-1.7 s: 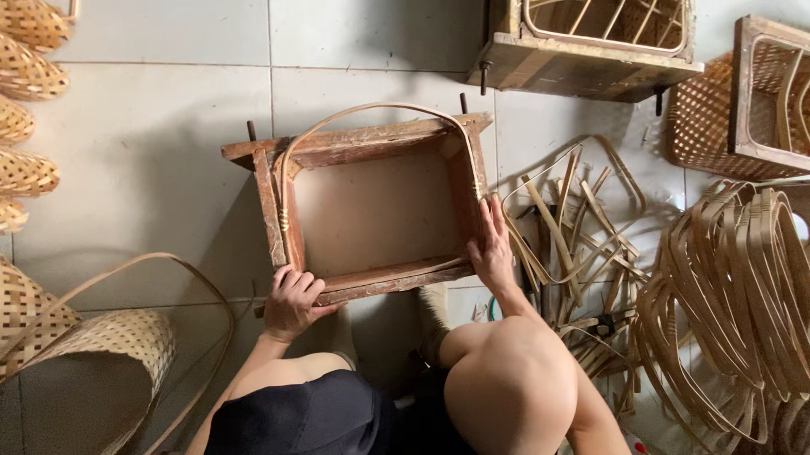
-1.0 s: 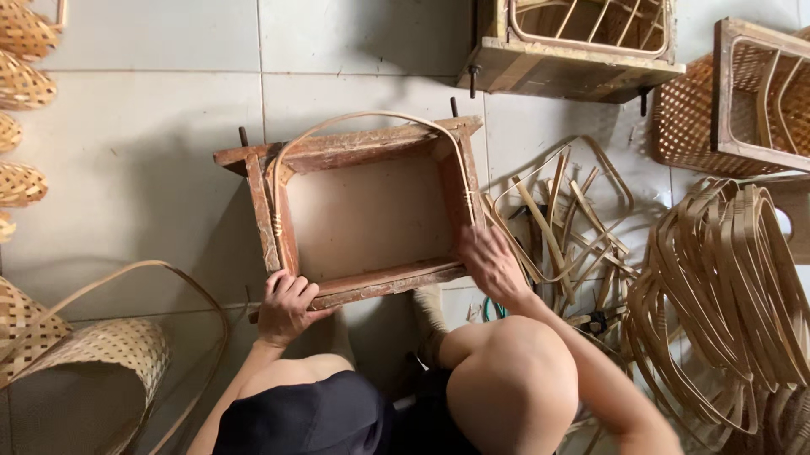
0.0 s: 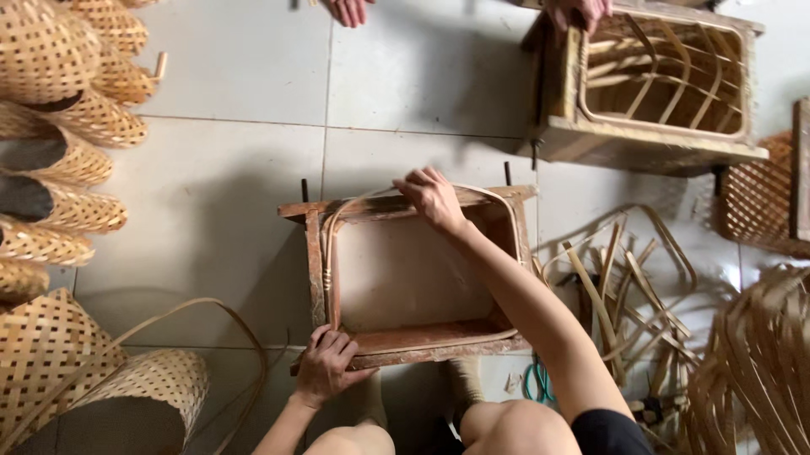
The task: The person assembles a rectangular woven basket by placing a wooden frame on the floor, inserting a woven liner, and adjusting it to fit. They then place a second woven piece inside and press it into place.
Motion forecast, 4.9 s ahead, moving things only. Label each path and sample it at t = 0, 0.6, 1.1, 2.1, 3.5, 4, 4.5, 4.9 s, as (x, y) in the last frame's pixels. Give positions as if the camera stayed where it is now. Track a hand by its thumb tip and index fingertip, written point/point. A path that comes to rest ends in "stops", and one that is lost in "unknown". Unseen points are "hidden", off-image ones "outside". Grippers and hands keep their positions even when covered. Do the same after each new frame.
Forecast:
rectangular wooden mold frame: (415, 276) (413, 268) (411, 266) (408, 256) (412, 258) stops
left hand: (373, 369)/(351, 350) (328, 236)/(306, 235) (383, 224)/(386, 209) (402, 219)/(392, 209) (418, 203)/(397, 186) (318, 222)/(312, 209) (318, 219)/(312, 212) (319, 233)/(315, 218)
right hand: (407, 196)/(391, 180) (404, 217)/(397, 209) (407, 218)/(400, 206) (494, 290)/(486, 258) (398, 335)/(406, 325) (396, 208)/(394, 199) (395, 214)/(397, 209) (395, 211)/(396, 207)

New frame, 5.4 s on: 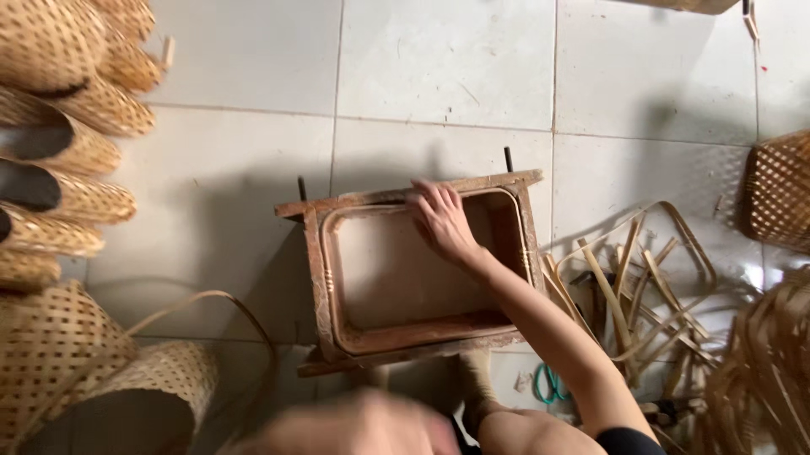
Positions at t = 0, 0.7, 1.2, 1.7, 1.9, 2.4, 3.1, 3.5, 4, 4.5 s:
rectangular wooden mold frame: (421, 272) (421, 272) (421, 272) (422, 266) (427, 262) (433, 263) (426, 282) (425, 282) (417, 255) (438, 266)
left hand: (348, 321)/(351, 298) outside (419, 210)/(420, 206) (423, 209)/(419, 206) (423, 202)/(420, 177) (372, 365)/(363, 349) (319, 299)/(317, 271) (305, 276)/(309, 272) (277, 250)/(278, 251) (311, 278)/(312, 262)
right hand: (417, 217)/(411, 199) (518, 339)/(512, 315) (507, 233)/(509, 208) (513, 201)/(507, 183) (516, 203)/(509, 182) (520, 208)/(517, 185) (532, 250)/(529, 243) (534, 254)/(536, 250) (588, 231)/(586, 228) (564, 270)/(557, 255)

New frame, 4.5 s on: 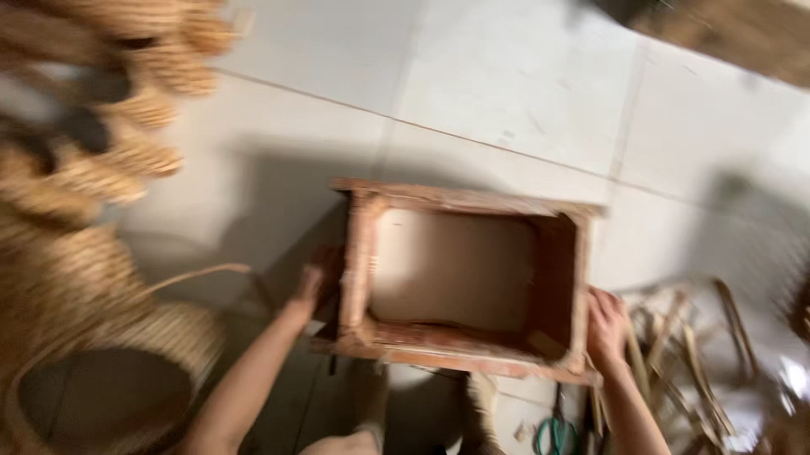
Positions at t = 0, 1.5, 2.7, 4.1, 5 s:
bamboo rim hoop: (142, 367) (190, 226) (474, 261) (469, 264) (476, 268)
left hand: (331, 264)/(335, 248) (274, 379)/(280, 354) (397, 354)/(383, 311) (403, 346)/(379, 323) (401, 360)/(383, 331)
right hand: (590, 308)/(585, 291) (472, 327)/(462, 312) (466, 343)/(449, 327) (547, 331)/(569, 295) (497, 215)/(490, 189)

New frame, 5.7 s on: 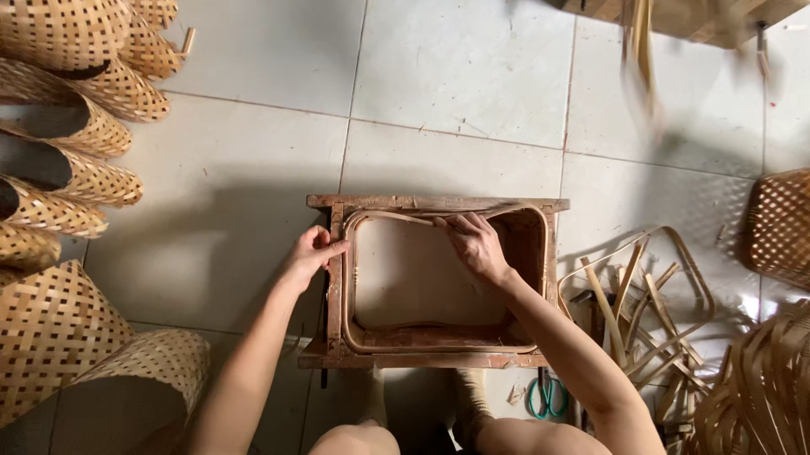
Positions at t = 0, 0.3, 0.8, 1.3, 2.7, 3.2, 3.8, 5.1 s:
bamboo rim hoop: (445, 279) (445, 281) (439, 282) (439, 286) (432, 288) (443, 279) stops
left hand: (344, 246)/(325, 242) (348, 245)/(326, 242) (432, 233)/(432, 232) (430, 249)/(425, 244) (446, 239)/(442, 222) (466, 237)/(444, 197) (465, 226)/(446, 199) (375, 332)/(366, 310)
right hand: (449, 234)/(438, 217) (450, 239)/(439, 222) (479, 244)/(469, 219) (536, 255)/(527, 212) (517, 295)/(543, 257) (423, 356)/(425, 349) (420, 347)/(421, 342) (432, 218)/(430, 187)

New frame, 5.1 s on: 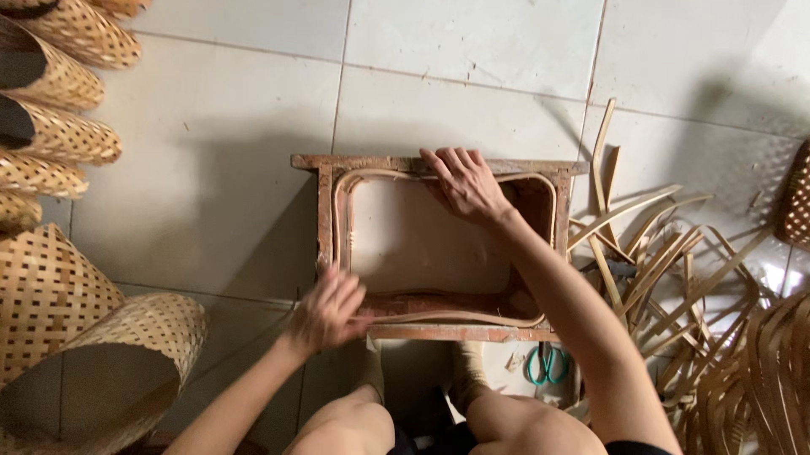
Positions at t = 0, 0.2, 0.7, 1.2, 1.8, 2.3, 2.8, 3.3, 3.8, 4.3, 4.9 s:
bamboo rim hoop: (444, 248) (448, 250) (434, 249) (439, 250) (428, 251) (455, 270) (440, 267) stops
woven bamboo liner loop: hidden hidden hidden hidden hidden hidden outside outside outside (451, 345) (446, 274)
left hand: (371, 307)/(361, 284) (368, 344)/(353, 316) (378, 327)/(363, 293) (341, 240)/(320, 224) (433, 347)/(433, 318) (489, 200)/(468, 173) (200, 217)/(139, 199) outside outside (283, 299)/(287, 313) (413, 307)/(417, 312)
right hand: (432, 184)/(430, 149) (428, 188)/(437, 146) (429, 194)/(426, 156) (459, 349)/(453, 302) (452, 342)/(446, 316) (452, 359)/(453, 330) (468, 342)/(468, 310) (466, 331)/(468, 301) (452, 345)/(454, 314) (705, 365)/(740, 344) (471, 174)/(464, 140)

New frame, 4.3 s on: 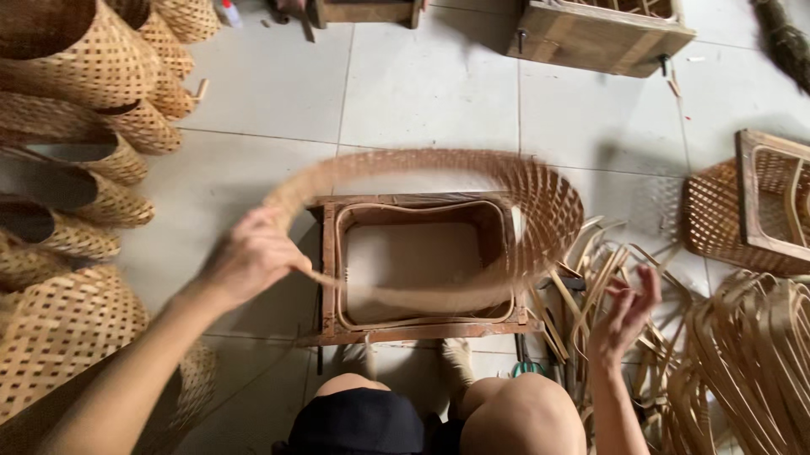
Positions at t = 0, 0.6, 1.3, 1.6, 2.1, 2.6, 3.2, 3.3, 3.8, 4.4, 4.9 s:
woven bamboo liner loop: (428, 230) (425, 237) (424, 248) (422, 247) (431, 201) (381, 240) (422, 243) (423, 246) (416, 255) (420, 249) (418, 243)
left hand: (305, 256)/(308, 268) (404, 288)/(408, 292) (396, 234)/(403, 214) (395, 227)/(402, 214) (334, 212)/(308, 172) (220, 264)/(235, 234) (330, 272)/(333, 248) (327, 279)/(335, 259) (344, 252)/(338, 260) (392, 268)/(393, 240) (400, 256)/(398, 251)
right hand: (631, 290)/(649, 268) (436, 182)/(428, 161) (428, 247)/(429, 228) (429, 244)/(423, 222) (432, 214)/(436, 212) (406, 251)/(400, 242) (437, 257)/(429, 242) (438, 257)/(429, 243) (414, 264)/(418, 263) (409, 261)/(411, 257) (505, 249)/(512, 228)

